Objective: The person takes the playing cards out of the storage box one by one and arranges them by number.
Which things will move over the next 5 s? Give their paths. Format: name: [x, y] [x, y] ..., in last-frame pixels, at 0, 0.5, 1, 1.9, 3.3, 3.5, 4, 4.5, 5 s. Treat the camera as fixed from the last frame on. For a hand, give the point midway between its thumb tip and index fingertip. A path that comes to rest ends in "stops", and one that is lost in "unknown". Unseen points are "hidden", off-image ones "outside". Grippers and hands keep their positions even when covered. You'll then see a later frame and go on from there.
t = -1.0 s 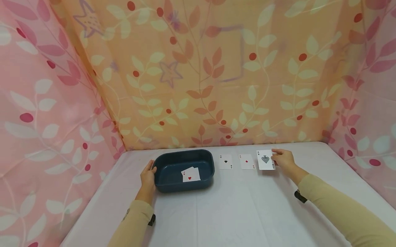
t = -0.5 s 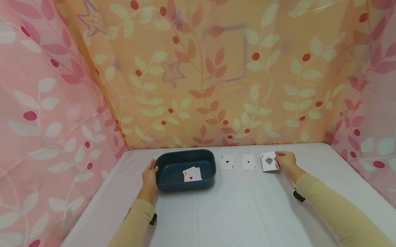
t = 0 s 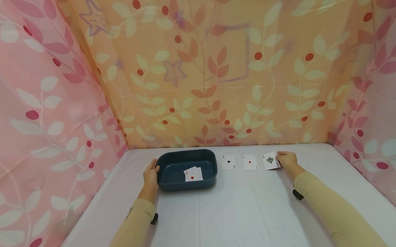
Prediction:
right hand: [278, 157] [281, 158] [275, 155] [257, 155] [221, 160] [216, 161] [204, 163] [197, 166] [192, 172]

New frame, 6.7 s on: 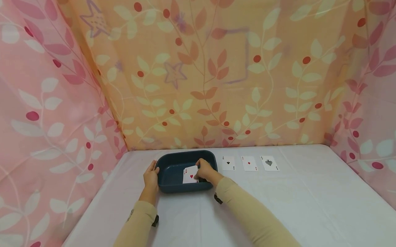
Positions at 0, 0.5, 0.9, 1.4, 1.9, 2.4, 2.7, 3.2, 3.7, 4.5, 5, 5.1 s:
ace of hearts card: [191, 176] [193, 169] [199, 166] [208, 165] [216, 165] [225, 165] [231, 165] [239, 164] [249, 163] [265, 163] [273, 162] [275, 162]
right hand: [194, 173] [196, 165] [203, 160] [212, 159] [220, 160] [229, 159] [235, 159] [244, 159] [253, 158] [270, 157] [278, 157] [280, 157]

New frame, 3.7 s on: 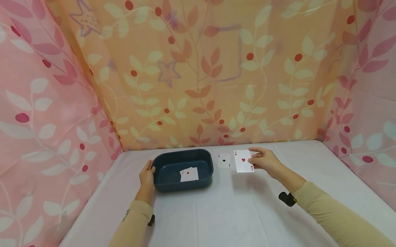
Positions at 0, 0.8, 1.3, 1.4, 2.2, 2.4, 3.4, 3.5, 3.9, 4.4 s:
ace of hearts card: [244, 161] [260, 160] [268, 159] [269, 159] [280, 160] [282, 160] [286, 158] stops
right hand: [248, 155] [264, 154] [273, 153] [274, 153] [287, 155] [290, 155] [296, 155] stops

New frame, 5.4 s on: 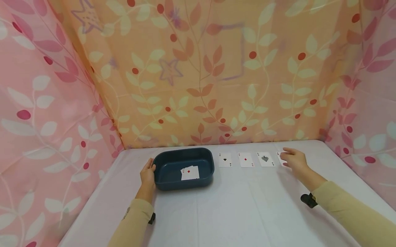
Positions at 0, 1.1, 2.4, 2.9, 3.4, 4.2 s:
right hand: [283, 153] [254, 157] [233, 158] [220, 160] [205, 162] [188, 170]

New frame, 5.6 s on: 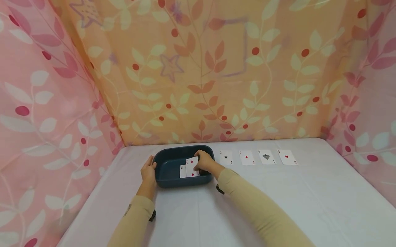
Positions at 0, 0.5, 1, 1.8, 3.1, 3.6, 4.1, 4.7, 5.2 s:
two of diamonds card: [192, 167] [196, 165] [204, 164] [213, 163] [229, 168] [231, 173] [230, 177] stops
right hand: [193, 164] [198, 158] [206, 158] [217, 157] [234, 162] [236, 167] [235, 171] [235, 173] [239, 171]

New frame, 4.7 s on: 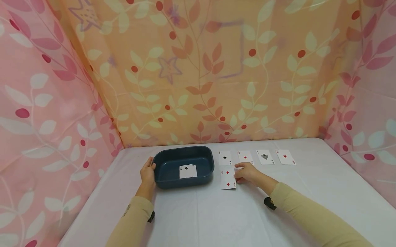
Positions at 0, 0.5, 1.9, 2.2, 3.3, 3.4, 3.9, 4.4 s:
two of clubs card: [186, 172] [186, 172] [186, 172] [186, 172] [186, 172] [186, 172] [186, 170] [189, 164]
right hand: [234, 173] [238, 171] [210, 158] [205, 158] [188, 171] [189, 172] [189, 169] [191, 158]

